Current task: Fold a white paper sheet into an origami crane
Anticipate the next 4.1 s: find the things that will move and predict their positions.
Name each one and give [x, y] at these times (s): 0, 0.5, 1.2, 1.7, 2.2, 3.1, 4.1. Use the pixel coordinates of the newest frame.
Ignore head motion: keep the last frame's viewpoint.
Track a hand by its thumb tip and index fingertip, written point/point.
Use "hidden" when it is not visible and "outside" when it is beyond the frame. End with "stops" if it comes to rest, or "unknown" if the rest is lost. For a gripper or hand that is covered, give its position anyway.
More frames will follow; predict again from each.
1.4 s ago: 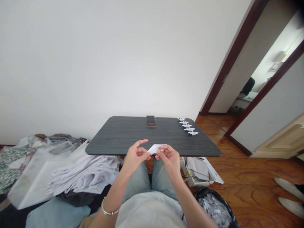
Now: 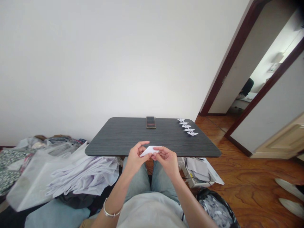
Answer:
white folded origami paper: [150, 150] [150, 149] [153, 154] stops
left hand: [154, 153]/[150, 143] [150, 154]/[148, 142] [152, 155]/[151, 153] stops
right hand: [153, 153]/[153, 150] [155, 152]/[153, 148] [154, 152]/[155, 154] [154, 153]/[156, 154] [157, 152]/[157, 154] [157, 152]/[156, 152] [156, 151]/[157, 155]

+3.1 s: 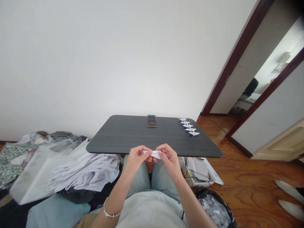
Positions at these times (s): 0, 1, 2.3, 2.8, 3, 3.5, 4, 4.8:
left hand: [154, 151]/[152, 153] [154, 150]/[153, 153] [155, 154]/[157, 151] [155, 155]/[157, 153] [155, 154]/[158, 153] [156, 156]/[157, 153] [151, 151]/[151, 148] [150, 149]/[147, 144]

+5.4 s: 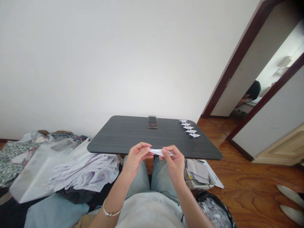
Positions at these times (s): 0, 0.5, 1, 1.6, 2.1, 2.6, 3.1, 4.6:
left hand: [151, 148]/[151, 147] [152, 151]/[154, 151] [154, 152]/[154, 155] stops

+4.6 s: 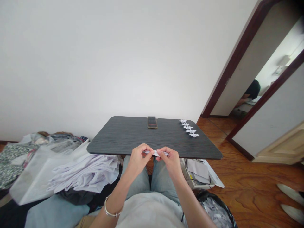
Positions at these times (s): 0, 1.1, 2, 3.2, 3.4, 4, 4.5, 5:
left hand: [154, 152]/[154, 154] [151, 152]/[153, 148] [154, 151]/[153, 147] [155, 153]/[154, 148] [154, 152]/[156, 149] [154, 154]/[154, 152] stops
right hand: [157, 150]/[157, 153] [160, 149]/[158, 150] [157, 150]/[157, 152] [158, 150]/[163, 142] [159, 149]/[165, 143] [159, 153]/[157, 153] stops

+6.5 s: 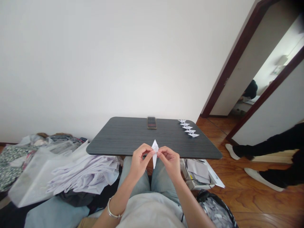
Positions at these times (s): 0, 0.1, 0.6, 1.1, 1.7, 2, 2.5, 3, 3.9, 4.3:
left hand: [154, 151]/[154, 156] [155, 151]/[154, 156] [155, 150]/[154, 153] [155, 151]/[153, 147] [156, 150]/[154, 154] [154, 150]/[153, 154] [155, 150]/[150, 145] [155, 147]/[153, 153] [151, 147]/[151, 148] [152, 147]/[147, 138]
right hand: [158, 152]/[158, 154] [157, 152]/[158, 154] [156, 152]/[157, 155] [157, 152]/[159, 154] [157, 150]/[157, 155] [156, 150]/[156, 154] [154, 153]/[157, 158] [152, 155]/[156, 160] [156, 154]/[158, 162] [158, 153]/[156, 150]

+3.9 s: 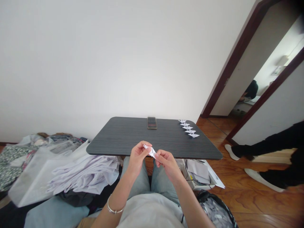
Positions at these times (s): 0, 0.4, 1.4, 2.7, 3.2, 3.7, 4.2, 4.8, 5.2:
white folded origami paper: [151, 151] [153, 153] [157, 156] [156, 149] [157, 149] [155, 149] stops
left hand: [151, 148]/[151, 148] [152, 147]/[147, 138] [155, 160]/[156, 158] [154, 151]/[154, 153] [155, 152]/[152, 153] [154, 152]/[150, 149] [155, 151]/[155, 154] [156, 151]/[154, 154] [154, 150]/[152, 155]
right hand: [155, 154]/[158, 162] [157, 154]/[156, 150] [158, 158]/[157, 160] [157, 152]/[156, 153] [156, 154]/[156, 156] [155, 153]/[159, 148] [155, 153]/[155, 158] stops

